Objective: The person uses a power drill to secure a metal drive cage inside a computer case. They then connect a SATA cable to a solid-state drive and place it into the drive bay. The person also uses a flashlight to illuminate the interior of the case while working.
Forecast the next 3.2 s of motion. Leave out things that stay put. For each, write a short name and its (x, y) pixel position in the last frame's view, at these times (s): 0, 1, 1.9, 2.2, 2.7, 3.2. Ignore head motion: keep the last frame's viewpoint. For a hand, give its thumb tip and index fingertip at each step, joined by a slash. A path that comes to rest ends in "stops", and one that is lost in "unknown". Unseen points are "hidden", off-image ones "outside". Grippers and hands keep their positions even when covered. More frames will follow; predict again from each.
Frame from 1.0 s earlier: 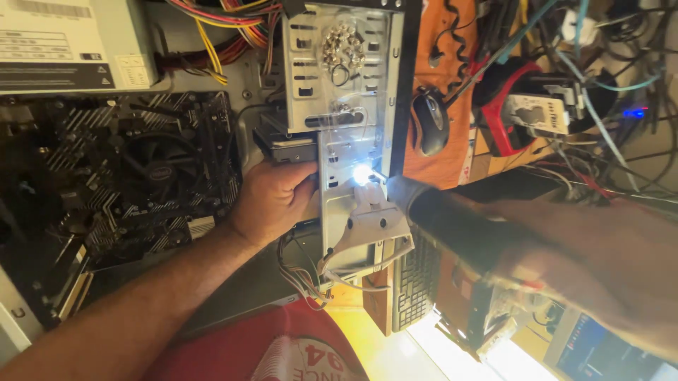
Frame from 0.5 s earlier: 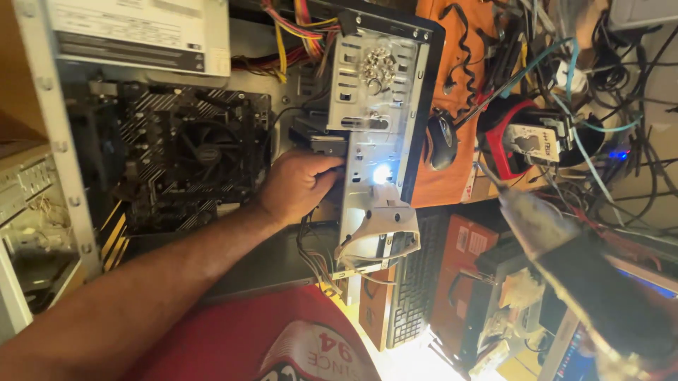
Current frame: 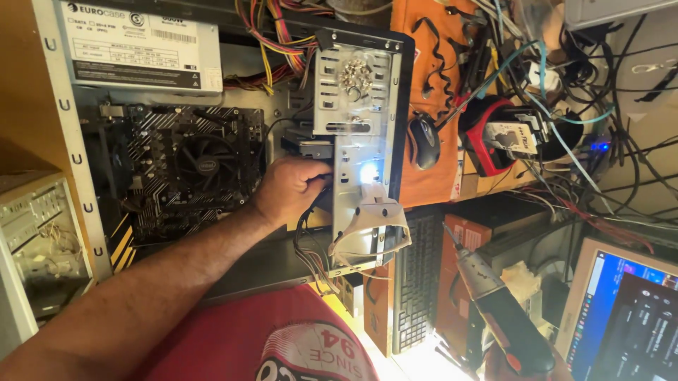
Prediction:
black and grey cordless power drill: (503, 312) outside (432, 357) (405, 326) (412, 322) outside
left hand: (328, 180)/(336, 170) (303, 331)/(308, 294) (384, 247)/(398, 219) (389, 237)/(412, 224) (393, 228)/(409, 225) (374, 292)/(401, 258)
right hand: (555, 217)/(530, 182) outside outside (376, 369)/(379, 371) (393, 332)/(392, 333) outside

